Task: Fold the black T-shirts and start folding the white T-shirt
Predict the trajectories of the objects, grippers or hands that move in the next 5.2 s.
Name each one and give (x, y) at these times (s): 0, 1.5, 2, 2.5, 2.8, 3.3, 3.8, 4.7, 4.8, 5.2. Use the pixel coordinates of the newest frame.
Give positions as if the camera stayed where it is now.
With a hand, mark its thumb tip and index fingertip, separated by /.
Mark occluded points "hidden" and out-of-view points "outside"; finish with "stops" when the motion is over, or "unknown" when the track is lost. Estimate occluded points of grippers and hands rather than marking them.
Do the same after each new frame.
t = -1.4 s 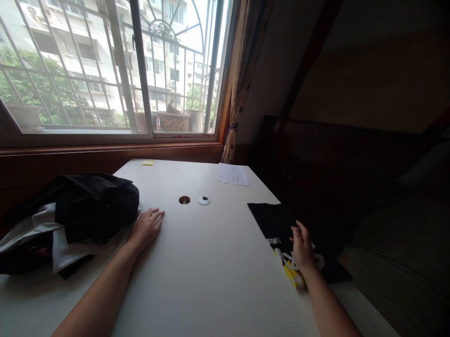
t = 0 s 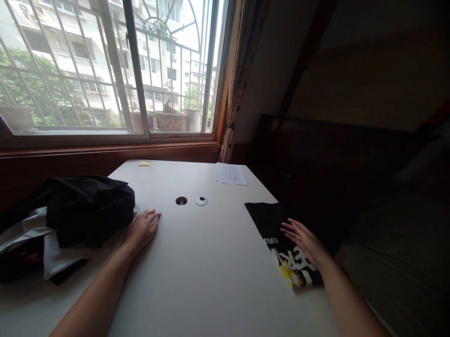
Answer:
black Nike T-shirt: (91, 207) (91, 207) (91, 207) (91, 207) (91, 207) (91, 207) (92, 208) (146, 241) (146, 240) (200, 233)
left hand: (156, 221)/(160, 214) (156, 222)/(161, 214) (156, 221)/(161, 215) (156, 222)/(161, 215) (155, 222)/(160, 215) (130, 210)/(132, 192) (126, 219)/(136, 212) (210, 268)/(223, 258) (208, 265)/(222, 252) (183, 232)/(197, 217)
right hand: (295, 222)/(289, 218) (273, 214)/(277, 207) (273, 215)/(276, 211) (263, 243)/(266, 229) (258, 252)/(258, 237) (234, 246)/(228, 238) (237, 244)/(231, 242) (216, 275)/(211, 278) (221, 266)/(217, 271) (264, 235)/(264, 227)

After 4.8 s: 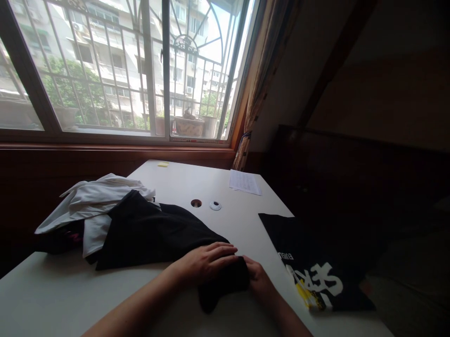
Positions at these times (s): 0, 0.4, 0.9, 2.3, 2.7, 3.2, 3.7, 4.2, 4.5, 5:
black Nike T-shirt: (166, 236) (215, 237) (218, 232) (216, 235) (225, 256) (225, 250) (227, 243) (210, 239) (203, 233) (210, 230)
left hand: (225, 268)/(240, 258) (200, 233)/(215, 221) (181, 213)/(184, 209) (170, 205)/(170, 201) (162, 206)/(166, 198) (246, 326)/(238, 303) (219, 276)/(223, 272) (193, 221)/(191, 223) (182, 212)/(180, 214) (201, 238)/(203, 223)
right hand: (237, 272)/(233, 276) (281, 248)/(281, 240) (310, 250)/(314, 241) (269, 252)/(270, 248) (291, 250)/(294, 246) (288, 247)/(292, 243) (287, 247)/(291, 242) (265, 248)/(265, 245) (259, 256)/(250, 250) (261, 257)/(255, 249)

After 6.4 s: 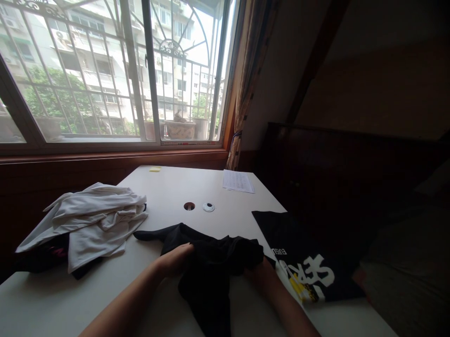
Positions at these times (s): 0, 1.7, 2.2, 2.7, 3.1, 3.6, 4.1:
black Nike T-shirt: (210, 262) (234, 244) (228, 241) (220, 237) (215, 240) stops
left hand: (197, 261)/(207, 255) (178, 212)/(177, 199) unknown
right hand: (243, 263)/(241, 247) (306, 251)/(304, 246) unknown

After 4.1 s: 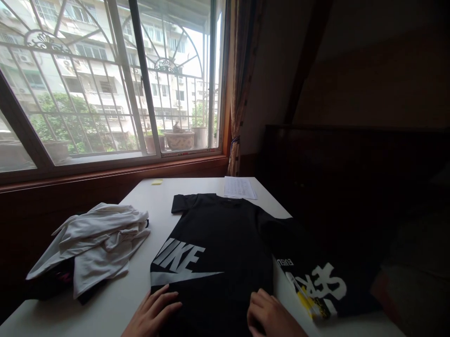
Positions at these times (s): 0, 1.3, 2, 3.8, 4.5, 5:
black Nike T-shirt: (217, 255) (219, 252) (223, 253) (215, 277) (217, 299) (218, 297)
left hand: (167, 330)/(183, 305) (189, 326)/(194, 292) (139, 308)/(150, 288) unknown
right hand: (256, 324)/(250, 327) (246, 318)/(241, 317) (258, 321)/(251, 312) (285, 319)/(270, 295) (307, 286)/(301, 278) (272, 239)/(269, 232)

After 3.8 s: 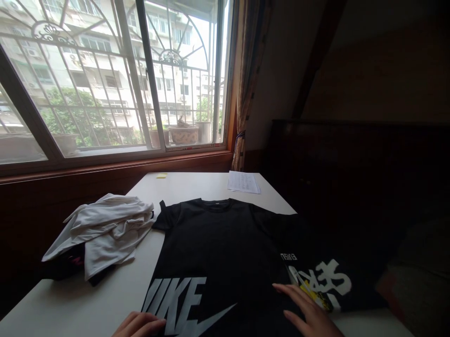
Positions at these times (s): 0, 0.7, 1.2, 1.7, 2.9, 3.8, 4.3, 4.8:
black Nike T-shirt: (218, 267) (220, 288) (220, 286) (226, 292) (221, 291) stops
right hand: (287, 309)/(272, 286) (310, 279)/(305, 272) (276, 233)/(273, 226) (305, 252)/(300, 244) (199, 250)/(196, 236) (196, 247)/(195, 232) (231, 230)/(227, 224) (227, 236)/(222, 228)

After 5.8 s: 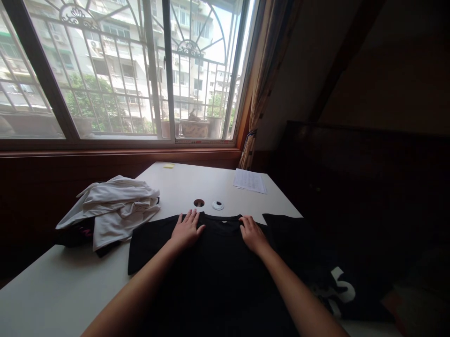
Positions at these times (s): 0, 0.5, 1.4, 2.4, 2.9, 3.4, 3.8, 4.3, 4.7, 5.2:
black Nike T-shirt: (217, 281) (216, 279) (213, 274) stops
left hand: (205, 226)/(201, 214) (204, 224)/(199, 212) (198, 218)/(194, 207) (197, 215)/(194, 204) unknown
right hand: (242, 226)/(239, 220) (245, 233)/(245, 224) (237, 224)/(241, 214) (258, 225)/(259, 215) (285, 233)/(294, 235) unknown

